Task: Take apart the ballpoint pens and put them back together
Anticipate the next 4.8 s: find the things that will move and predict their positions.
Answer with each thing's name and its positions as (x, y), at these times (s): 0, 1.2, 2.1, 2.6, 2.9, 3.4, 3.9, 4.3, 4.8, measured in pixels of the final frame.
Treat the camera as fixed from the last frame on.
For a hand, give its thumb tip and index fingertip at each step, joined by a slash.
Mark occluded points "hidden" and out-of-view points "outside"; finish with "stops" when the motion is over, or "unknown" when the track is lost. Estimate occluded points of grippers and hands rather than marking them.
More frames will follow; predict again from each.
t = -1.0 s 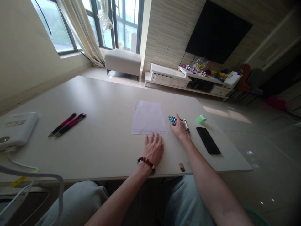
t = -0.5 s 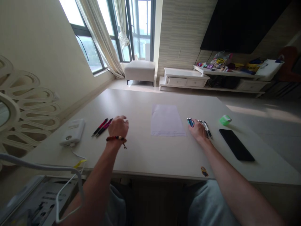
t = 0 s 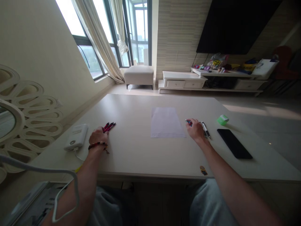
magenta pen barrel: (109, 127) (158, 127) (156, 126) (158, 126) (159, 126) (158, 128) (166, 137) stops
black pen grip with silver tip: hidden (167, 137) (165, 133) (166, 133) (168, 135) (170, 130) (172, 126) stops
left hand: (109, 131)/(105, 131) (159, 124)/(159, 125) (158, 124)/(156, 123) (158, 125)/(157, 123) (159, 124)/(157, 125) (157, 126)/(155, 126) (170, 135)/(169, 138) stops
right hand: (188, 123)/(187, 121) (165, 130)/(165, 139) (161, 135)/(163, 138) (166, 132)/(166, 138) (164, 135)/(162, 138) (168, 129)/(166, 132) (171, 127)/(170, 123) (170, 127)/(169, 124) (171, 126)/(170, 120)

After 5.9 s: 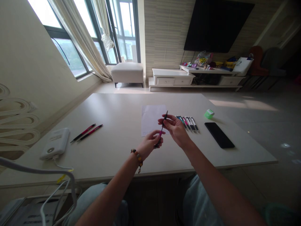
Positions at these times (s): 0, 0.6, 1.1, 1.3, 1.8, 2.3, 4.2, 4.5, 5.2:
magenta pen barrel: (159, 137) (156, 141) (154, 146) (157, 148) (155, 149) (154, 149) (155, 143) (155, 143) (150, 140)
black pen grip with silver tip: (166, 117) (171, 119) (170, 140) stops
thin ink refill: (162, 127) (160, 127) (157, 130) (160, 132) (156, 132) (156, 132) (160, 143) (160, 143) (157, 141)
left hand: (163, 134)/(164, 135) (161, 133)/(161, 138) (159, 137)/(159, 141) (161, 138)/(161, 143) (158, 138)/(158, 142) (158, 138)/(158, 142) unknown
right hand: (165, 121)/(163, 116) (169, 124)/(170, 121) (167, 135)/(169, 132) (163, 130)/(162, 132) (165, 136)/(166, 138) (167, 138)/(167, 139) unknown

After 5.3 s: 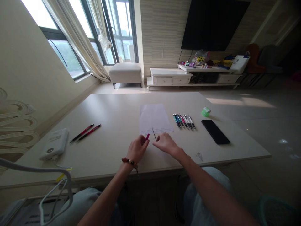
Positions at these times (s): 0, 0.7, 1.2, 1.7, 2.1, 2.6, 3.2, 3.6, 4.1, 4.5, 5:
magenta pen barrel: (146, 139) (150, 139) (147, 139) (137, 135) hidden hidden hidden hidden hidden hidden (146, 140)
black pen grip with silver tip: (166, 138) (166, 138) (166, 138) (166, 138) (166, 138) (166, 138) (166, 138) (166, 135) (166, 133) (160, 125) (150, 135)
thin ink refill: (154, 134) (154, 126) (153, 130) (139, 126) (149, 132) (152, 133) (153, 133) (153, 133) (153, 132) (154, 132) hidden
left hand: (149, 141)/(147, 143) (152, 142)/(150, 143) (150, 139)/(152, 137) (138, 132)/(141, 134) (145, 138)/(147, 141) (148, 139)/(149, 142) (148, 138)/(150, 142) (148, 138)/(151, 141) (148, 139)/(150, 142) (148, 139)/(150, 142) (149, 139)/(150, 137)
right hand: (155, 142)/(156, 142) (153, 131)/(153, 132) (150, 134)/(151, 136) (142, 150)/(146, 147) (155, 128)/(155, 127) (156, 129)/(156, 127) (156, 128)/(156, 127) (152, 133)/(152, 131) (162, 134)/(165, 136) (165, 121)/(165, 121) (154, 131)/(155, 131)

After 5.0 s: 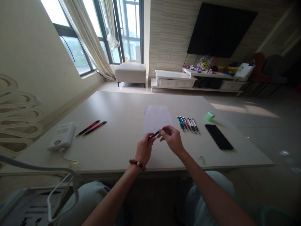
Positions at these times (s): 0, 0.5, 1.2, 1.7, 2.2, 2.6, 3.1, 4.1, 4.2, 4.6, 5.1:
magenta pen barrel: (150, 139) (153, 140) (153, 140) (153, 140) (154, 141) (153, 139) (174, 124) (199, 121) (199, 120) (191, 119) (182, 120)
black pen grip with silver tip: (156, 134) (159, 136) (159, 137) (160, 138) (161, 139) (160, 136) (161, 128) (187, 134) (188, 133) (182, 126) (173, 122)
left hand: (154, 138)/(155, 136) (156, 140)/(157, 138) (156, 140)/(156, 140) (156, 141)/(157, 139) (158, 142)/(158, 141) (156, 138)/(157, 139) (170, 145)/(173, 145) (173, 149)/(176, 147) (174, 148)/(177, 142) (174, 143)/(173, 136) (173, 143)/(173, 136)
right hand: (161, 130)/(161, 130) (163, 131)/(166, 142) (164, 133)/(166, 142) (164, 134)/(168, 144) (164, 134)/(169, 145) (165, 132)/(166, 143) (177, 122)/(175, 123) (201, 114)/(200, 116) (201, 114)/(200, 115) (189, 113)/(186, 114) (173, 119)/(172, 123)

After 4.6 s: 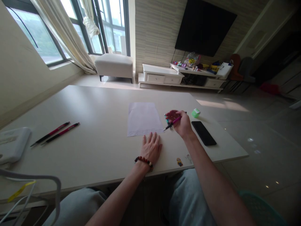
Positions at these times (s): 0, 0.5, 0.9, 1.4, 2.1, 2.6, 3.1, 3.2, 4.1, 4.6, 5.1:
magenta pen barrel: (177, 119) (169, 120) (170, 124) (167, 124) (172, 120) (176, 118) (173, 119) stops
black pen grip with silver tip: (168, 127) (159, 122) (161, 128) (160, 129) hidden hidden hidden hidden (176, 128) stops
red and black ballpoint pen: (62, 133) (62, 133) (62, 133) (62, 133) (62, 133) (62, 133) (62, 133) (67, 132) (125, 126) (137, 129) (134, 127)
left hand: (161, 144)/(160, 136) (159, 144)/(159, 136) (160, 144)/(159, 137) (160, 144)/(159, 137) (154, 147)/(154, 139) (151, 152)/(152, 143) (88, 130)/(89, 127) (68, 132)/(67, 129) (129, 130)/(129, 131) (139, 128)/(138, 128) (135, 125)/(135, 126)
right hand: (176, 111)/(172, 112) (160, 119)/(158, 122) (161, 126)/(159, 129) (160, 127)/(159, 130) (169, 125)/(170, 117) (175, 120)/(176, 118) (175, 120)/(175, 119) (174, 120)/(173, 119) (139, 130)/(133, 144) (144, 131)/(142, 140) (143, 132)/(138, 140)

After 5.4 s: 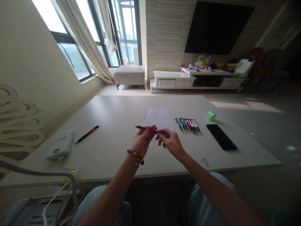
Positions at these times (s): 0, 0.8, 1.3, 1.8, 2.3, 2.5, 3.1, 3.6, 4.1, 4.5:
red and black ballpoint pen: (151, 131) (157, 137) (157, 139) (158, 138) (159, 140) (159, 139) (158, 137) stops
left hand: (151, 127)/(151, 129) (154, 138)/(156, 138) (154, 140)/(155, 141) (154, 141)/(155, 141) (156, 141)/(157, 142) (157, 140)/(158, 141) (158, 139)/(159, 141) (156, 139)/(157, 142) stops
right hand: (159, 133)/(156, 136) (162, 136)/(162, 138) (161, 138)/(161, 137) (161, 136)/(162, 138) (162, 139)/(163, 141) (162, 137)/(163, 139) (161, 137)/(162, 135) (161, 136)/(163, 135) (161, 137)/(162, 136) (161, 137)/(161, 138)

